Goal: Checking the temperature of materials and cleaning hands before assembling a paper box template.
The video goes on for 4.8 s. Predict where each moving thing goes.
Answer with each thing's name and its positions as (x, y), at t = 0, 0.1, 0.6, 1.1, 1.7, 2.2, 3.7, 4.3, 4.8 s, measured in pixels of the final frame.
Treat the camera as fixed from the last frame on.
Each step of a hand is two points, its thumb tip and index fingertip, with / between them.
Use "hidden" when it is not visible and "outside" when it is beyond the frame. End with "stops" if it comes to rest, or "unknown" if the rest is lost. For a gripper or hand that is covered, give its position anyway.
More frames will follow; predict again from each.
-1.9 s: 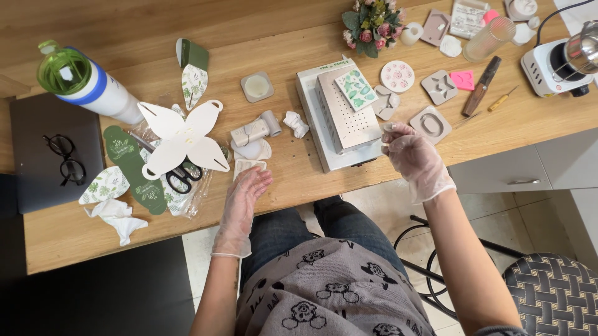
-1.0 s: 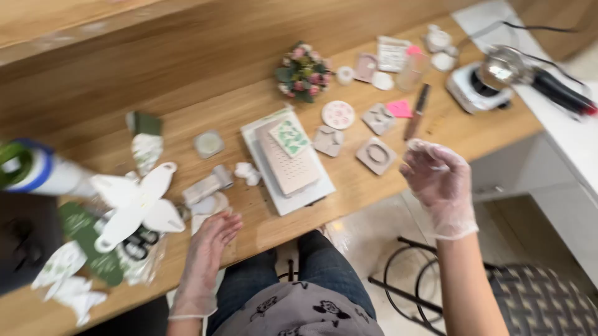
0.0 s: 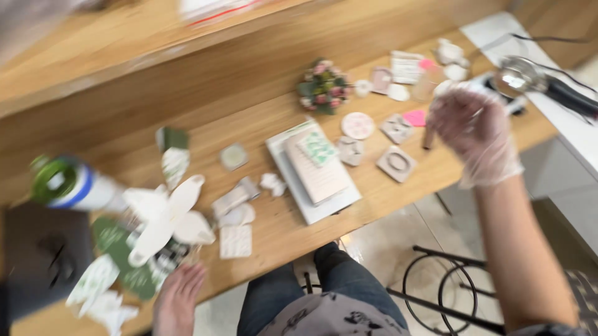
left hand: (177, 281)/(187, 268) (173, 264)/(182, 255) unknown
right hand: (463, 91)/(457, 88) (537, 78)/(529, 73) (539, 75)/(539, 73) (555, 66)/(553, 75) (340, 199)/(342, 211) (309, 240)/(306, 259) (312, 255)/(309, 268) (318, 251)/(315, 263) (186, 238)/(185, 205)

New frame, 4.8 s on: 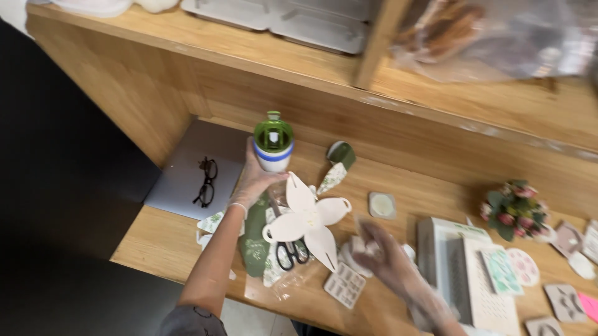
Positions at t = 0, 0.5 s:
right hand: (354, 254)/(359, 223) (268, 171)/(292, 131)

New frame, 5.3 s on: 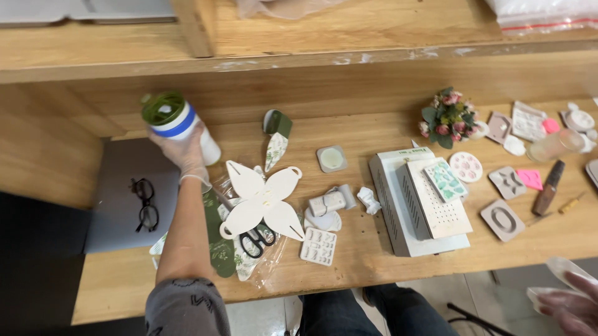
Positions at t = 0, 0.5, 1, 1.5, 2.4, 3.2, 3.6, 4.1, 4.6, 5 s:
white tumbler with green lid and blue band: (179, 126) (188, 129) (194, 139) stops
small crumpled white wipe: (368, 200) (368, 200) (368, 200) (368, 200) (368, 200) (363, 196) (412, 254) (409, 247) (419, 248) (433, 240)
left hand: (202, 127)/(153, 120) (208, 130)/(160, 125) (212, 146)/(172, 135) (215, 234)/(206, 217) (349, 237)/(334, 216) (353, 193)/(354, 190) (407, 245)/(403, 239) (379, 219)/(374, 216) (376, 220)/(398, 197) (400, 242)/(436, 226)
right hand: (562, 313)/(567, 274) (549, 329)/(554, 285) outside/(560, 292) (571, 326)/(515, 280) (516, 224)/(526, 205) (472, 292)/(456, 273) (428, 271)/(420, 218) (429, 242)/(429, 235) (442, 305)/(417, 274) (439, 238)/(424, 253)

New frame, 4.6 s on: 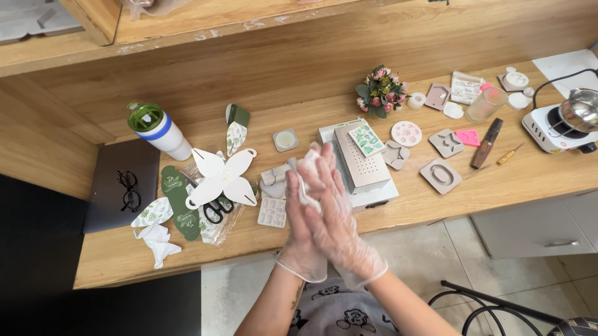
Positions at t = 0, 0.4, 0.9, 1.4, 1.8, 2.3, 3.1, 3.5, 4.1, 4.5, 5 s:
small crumpled white wipe: (309, 177) (322, 172) (337, 165) (351, 158) (318, 164) (382, 143) (384, 168) (340, 188) (351, 176) (358, 189) (362, 168)
left hand: (285, 166)/(310, 150) (296, 177)/(337, 166) (312, 173)/(360, 170) (310, 172)/(362, 160) (293, 162)/(318, 138) (311, 177)/(358, 161) (295, 163)/(328, 137) (290, 160)/(328, 138) (334, 177)/(345, 127) (306, 164)/(349, 132) (283, 156)/(344, 134)
right hand: (306, 206)/(302, 194) (322, 167)/(317, 183) (329, 174)/(328, 194) (363, 132)/(358, 153) (317, 187)/(316, 156) (391, 125)/(373, 131) (351, 167)/(358, 160) (327, 196)/(329, 195) (332, 172)/(333, 172) (338, 181)/(341, 192) (341, 168)/(335, 160)

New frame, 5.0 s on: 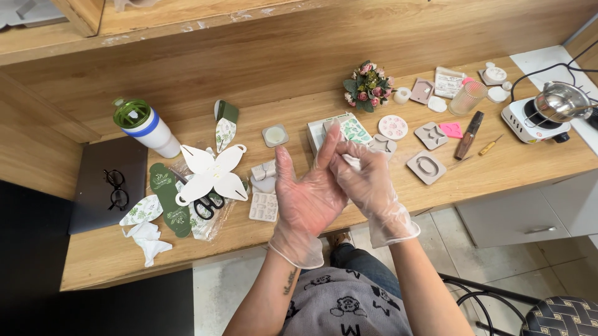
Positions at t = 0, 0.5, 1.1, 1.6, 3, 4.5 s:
small crumpled white wipe: (350, 161) (345, 162) (329, 153) (353, 171) (383, 157) (339, 175)
left hand: (271, 150)/(332, 128) (278, 150)/(327, 129) (307, 157)/(318, 127) (358, 180)/(341, 128) (357, 182)/(355, 142) (307, 152)/(306, 145)
right hand: (329, 161)/(324, 154) (330, 166)/(324, 164) (353, 139)/(332, 132) (383, 120)/(371, 144) (398, 131)/(374, 132) (357, 166)/(368, 167)

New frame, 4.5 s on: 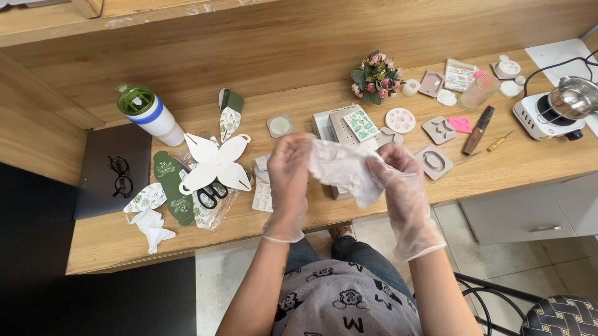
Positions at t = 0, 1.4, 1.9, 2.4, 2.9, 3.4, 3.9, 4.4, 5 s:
small crumpled white wipe: (344, 170) (297, 156) (306, 160) (333, 155) (322, 145) (334, 155) (343, 153) (351, 171) (324, 157)
left hand: (311, 146)/(311, 138) (287, 122)/(291, 147) (282, 131)/(305, 125) (353, 151)/(348, 147) (352, 139)/(334, 133) (350, 143)/(345, 145) (363, 151)/(363, 149) (370, 152)/(368, 158) (295, 140)/(320, 142)
right hand: (363, 161)/(374, 163) (369, 205)/(325, 171) (345, 216)/(347, 142) (403, 163)/(343, 135) (402, 160)/(340, 141) (397, 168)/(350, 137) (379, 163)/(354, 125) (413, 153)/(360, 127) (317, 215)/(323, 148)

